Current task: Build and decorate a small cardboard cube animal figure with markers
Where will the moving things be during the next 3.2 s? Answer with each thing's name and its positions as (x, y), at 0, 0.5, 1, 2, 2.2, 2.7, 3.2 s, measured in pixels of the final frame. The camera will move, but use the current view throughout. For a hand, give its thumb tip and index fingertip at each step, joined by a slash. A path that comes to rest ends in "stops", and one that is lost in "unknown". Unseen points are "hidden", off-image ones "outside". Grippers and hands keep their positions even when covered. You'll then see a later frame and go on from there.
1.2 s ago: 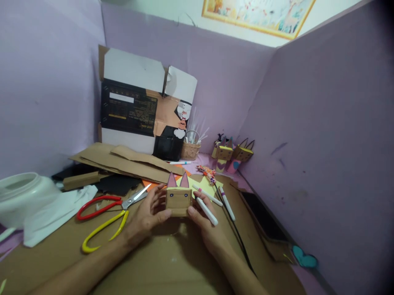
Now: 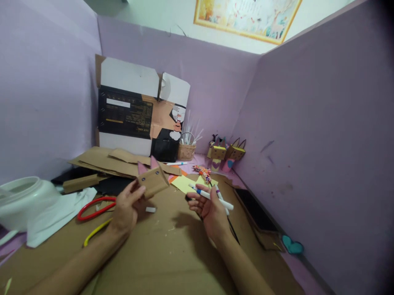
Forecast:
cardboard cube animal head with pink ears: (153, 182) (164, 183) (164, 189) stops
white marker with blue band: (214, 198) (213, 201) (211, 203) (194, 215) (192, 218) (190, 218) (230, 189)
small white marker cap: (150, 210) (150, 210) (150, 210) (167, 217) (167, 220) (169, 212) (224, 175)
left hand: (147, 185)/(147, 177) (162, 188)/(156, 176) (146, 206)/(148, 200) (169, 219)/(169, 225) (168, 221)/(168, 230) (168, 217)/(172, 212) (156, 209)/(159, 206)
right hand: (210, 187)/(196, 188) (201, 190)/(195, 190) (203, 192)/(191, 194) (181, 209)/(182, 216) (179, 210)/(181, 219) (176, 213)/(176, 220) (231, 188)/(222, 186)

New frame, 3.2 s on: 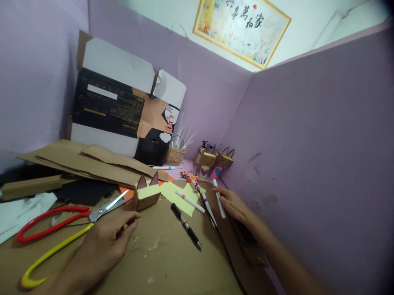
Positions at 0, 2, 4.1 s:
white marker with blue band: (219, 199) (177, 178) hidden
white dual-tip marker with purple and pink bands: (209, 209) (173, 180) (188, 184)
white marker with pink band: (190, 202) (172, 182) (172, 182)
left hand: (135, 223)/(139, 219) (126, 213)/(132, 212) (128, 208)/(126, 203)
right hand: (219, 199)/(210, 195) (172, 173)/(174, 172) (181, 184)/(183, 183)

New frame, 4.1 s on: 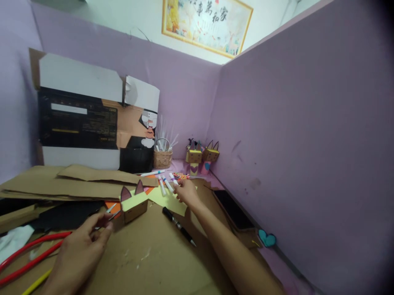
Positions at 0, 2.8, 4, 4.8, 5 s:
white dual-tip marker with purple and pink bands: (174, 185) (141, 224) (194, 200) (183, 203) (190, 204)
small white marker cap: hidden (126, 245) (113, 247) (132, 245) (132, 245)
small white marker cap: hidden hidden (210, 199) (198, 204) (203, 211)
right hand: (170, 186)/(173, 185) (159, 188)/(164, 201) (177, 198)/(183, 209) (176, 193)/(175, 202) (177, 193)/(175, 193)

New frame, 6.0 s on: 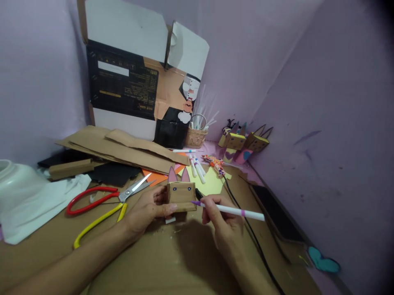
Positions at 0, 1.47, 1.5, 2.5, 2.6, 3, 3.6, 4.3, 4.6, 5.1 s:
white dual-tip marker with purple and pink bands: (229, 211) (219, 213) (219, 212) (231, 203) (231, 202) (221, 210) (218, 208) (222, 207) (230, 208) (225, 213)
small white marker cap: (255, 216) (240, 217) (240, 216) (254, 207) (255, 206) (245, 214) (240, 211) (244, 210) (252, 213) (248, 223)
right hand: (208, 198)/(202, 206) (196, 203)/(194, 210) (196, 203)/(194, 211) (209, 192)/(209, 201) (211, 191)/(211, 201) (200, 199)/(198, 208) (197, 199)/(195, 207) (201, 197)/(200, 208) (207, 195)/(205, 205) (197, 203)/(197, 203)

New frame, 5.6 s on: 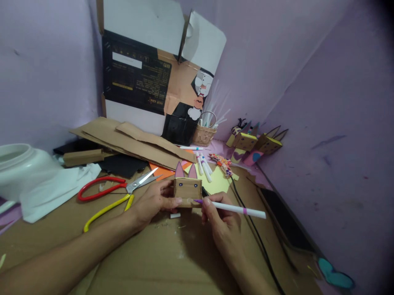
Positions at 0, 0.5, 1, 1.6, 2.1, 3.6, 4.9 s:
cardboard cube animal head with pink ears: (188, 193) (176, 174) (174, 174) (174, 174) (174, 174) (174, 174) (180, 185)
white dual-tip marker with purple and pink bands: (231, 208) (233, 207) (224, 201) (218, 206) (209, 212) (204, 231) (226, 197)
small white marker cap: (175, 216) (175, 216) (178, 214) (181, 212) (184, 216) (221, 257) (229, 221)
small white marker cap: (257, 213) (258, 213) (249, 200) (245, 201) (232, 208) hidden (165, 214)
left hand: (185, 202)/(188, 184) (173, 181)/(164, 167) (183, 212)/(181, 214) (186, 213)/(184, 221) (183, 216)/(189, 225) (170, 208)/(164, 217) (179, 193)/(180, 180)
right hand: (205, 199)/(205, 207) (207, 196)/(207, 204) (204, 196)/(205, 204) (198, 202)/(202, 212) (188, 212)/(191, 216) (196, 221)/(197, 252) (224, 187)/(221, 174)

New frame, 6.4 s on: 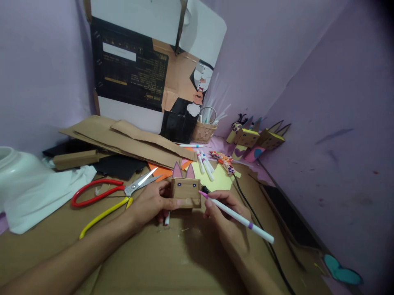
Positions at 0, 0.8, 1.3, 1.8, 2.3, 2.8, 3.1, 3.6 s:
white dual-tip marker with purple and pink bands: (236, 216) (221, 196) (206, 201) (207, 201) (207, 202) (208, 201) (208, 202) (246, 208)
small white marker cap: (265, 235) (226, 220) (208, 226) (209, 225) (209, 226) (210, 225) (210, 225) (277, 216)
left hand: (185, 202)/(182, 188) (186, 204)/(183, 188) (186, 211)/(184, 191) (184, 212)/(185, 188) (185, 211)/(185, 189) (184, 212)/(185, 189) (185, 210)/(186, 188) (185, 201)/(182, 189)
right hand: (206, 199)/(207, 200) (199, 183)/(201, 175) (188, 190)/(193, 183) (188, 187)/(194, 183) (187, 189)/(194, 183) (187, 190)/(195, 183) (188, 188)/(194, 183) (228, 187)/(209, 194)

